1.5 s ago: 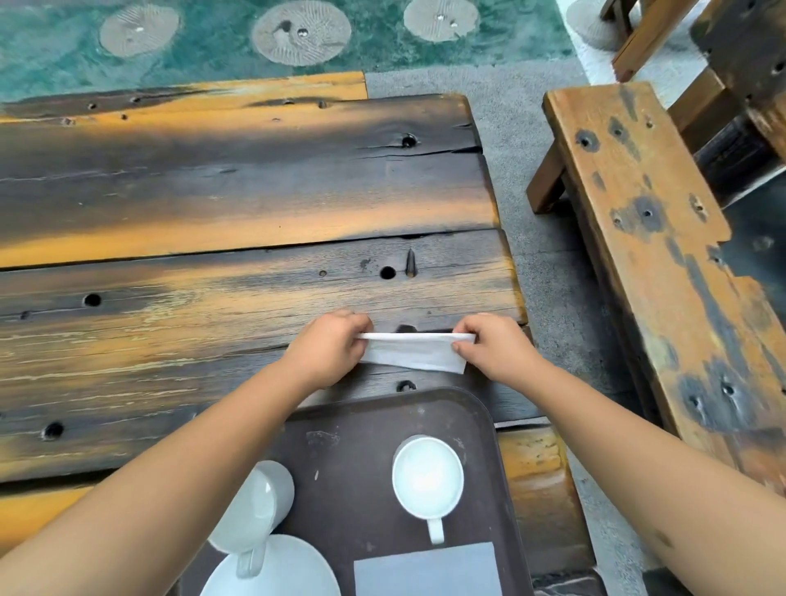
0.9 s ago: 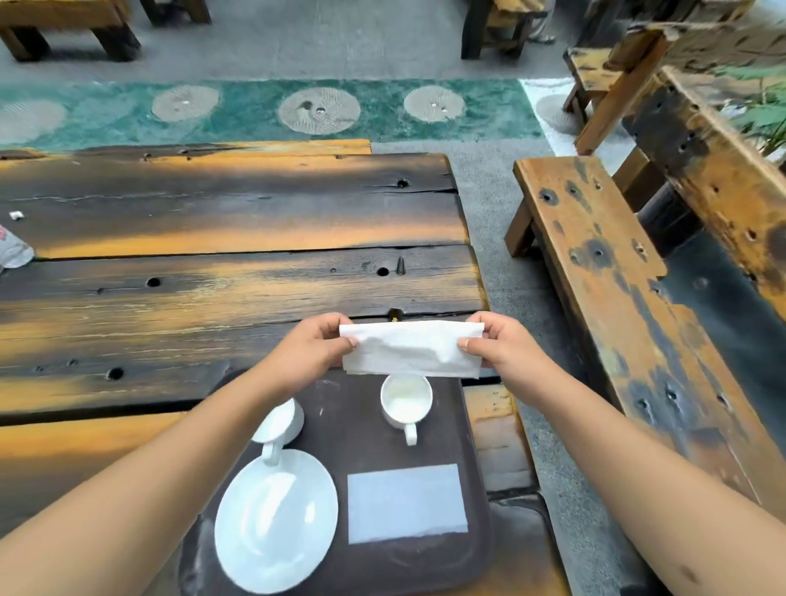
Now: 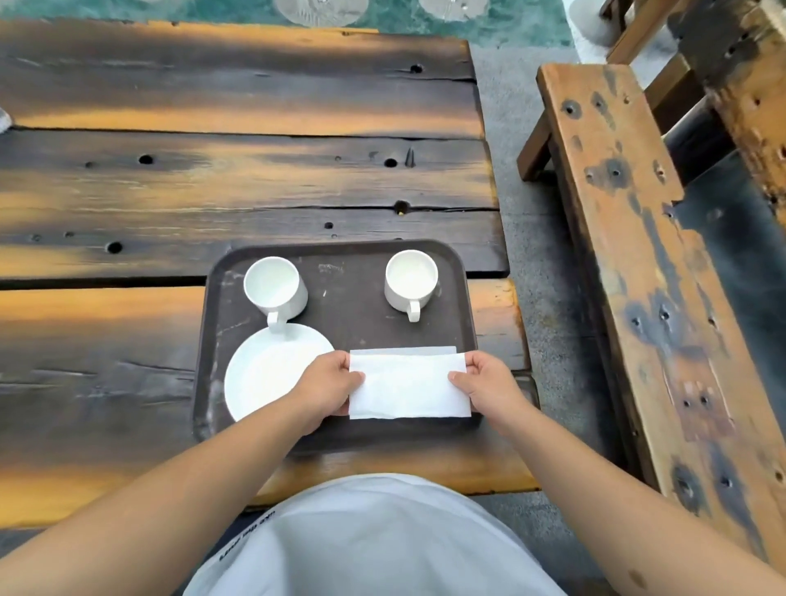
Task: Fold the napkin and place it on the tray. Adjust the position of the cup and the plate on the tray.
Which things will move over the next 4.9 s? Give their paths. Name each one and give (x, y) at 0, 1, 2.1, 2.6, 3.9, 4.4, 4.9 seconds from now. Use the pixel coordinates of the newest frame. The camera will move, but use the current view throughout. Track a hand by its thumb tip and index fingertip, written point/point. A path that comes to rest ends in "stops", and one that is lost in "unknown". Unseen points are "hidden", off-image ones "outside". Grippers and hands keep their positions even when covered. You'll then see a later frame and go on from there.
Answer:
left hand: (360, 374)/(359, 375) (350, 363)/(352, 366) (379, 417)/(382, 393) (376, 427)/(384, 399) (307, 445)/(306, 398) (250, 417)/(251, 368) (250, 338)/(240, 287)
right hand: (452, 378)/(450, 370) (453, 366)/(453, 363) (441, 406)/(432, 381) (444, 424)/(434, 387) (374, 428)/(367, 387) (311, 415)/(314, 374) (289, 350)/(295, 307)

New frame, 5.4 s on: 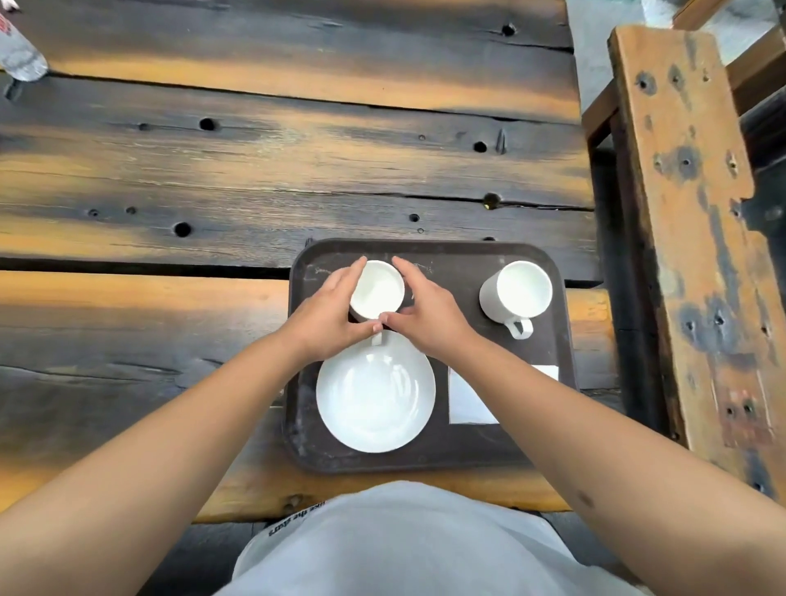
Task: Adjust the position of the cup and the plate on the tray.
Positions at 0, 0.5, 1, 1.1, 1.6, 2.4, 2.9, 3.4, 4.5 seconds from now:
white cup: (376, 291) (374, 292) (394, 292) (398, 293) stops
white cup: (517, 292) (517, 292) (517, 292) (517, 292) (517, 292) (517, 292) (518, 290) (514, 290) (494, 291)
left hand: (381, 323)/(361, 255) (375, 318)/(365, 256) (394, 321)/(386, 259) (398, 321)/(390, 261) (400, 322)/(393, 263) (462, 328)/(447, 264) (521, 319)/(507, 263) (519, 314)/(507, 262) (495, 317)/(479, 263)
right hand: (380, 316)/(393, 260) (385, 319)/(388, 268) (404, 319)/(407, 269) (409, 319)/(413, 268) (413, 319)/(417, 268) (469, 331)/(478, 285) (526, 317)/(542, 266) (523, 315)/(538, 266) (505, 316)/(520, 262)

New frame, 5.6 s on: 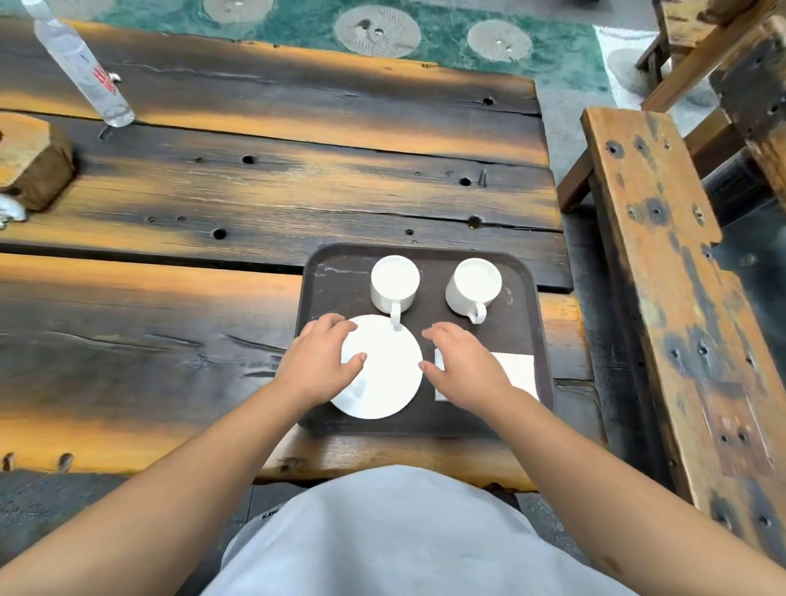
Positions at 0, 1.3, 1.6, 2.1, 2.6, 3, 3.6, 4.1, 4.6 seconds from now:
round white plate: (375, 366) (380, 368) (389, 366) (391, 364) stops
left hand: (363, 351)/(351, 321) (338, 386)/(340, 343) (349, 385)/(349, 344) (353, 382)/(352, 340) (353, 382)/(353, 341) (386, 387)/(379, 340) (486, 423)/(483, 381) (486, 415)/(482, 379) (478, 414)/(480, 375)
right hand: (423, 361)/(425, 329) (429, 374)/(434, 372) (439, 371)/(442, 368) (439, 368)/(443, 366) (438, 367)/(444, 366) (474, 373)/(477, 369) (512, 420)/(509, 375) (512, 413)/(505, 380) (511, 410)/(502, 378)

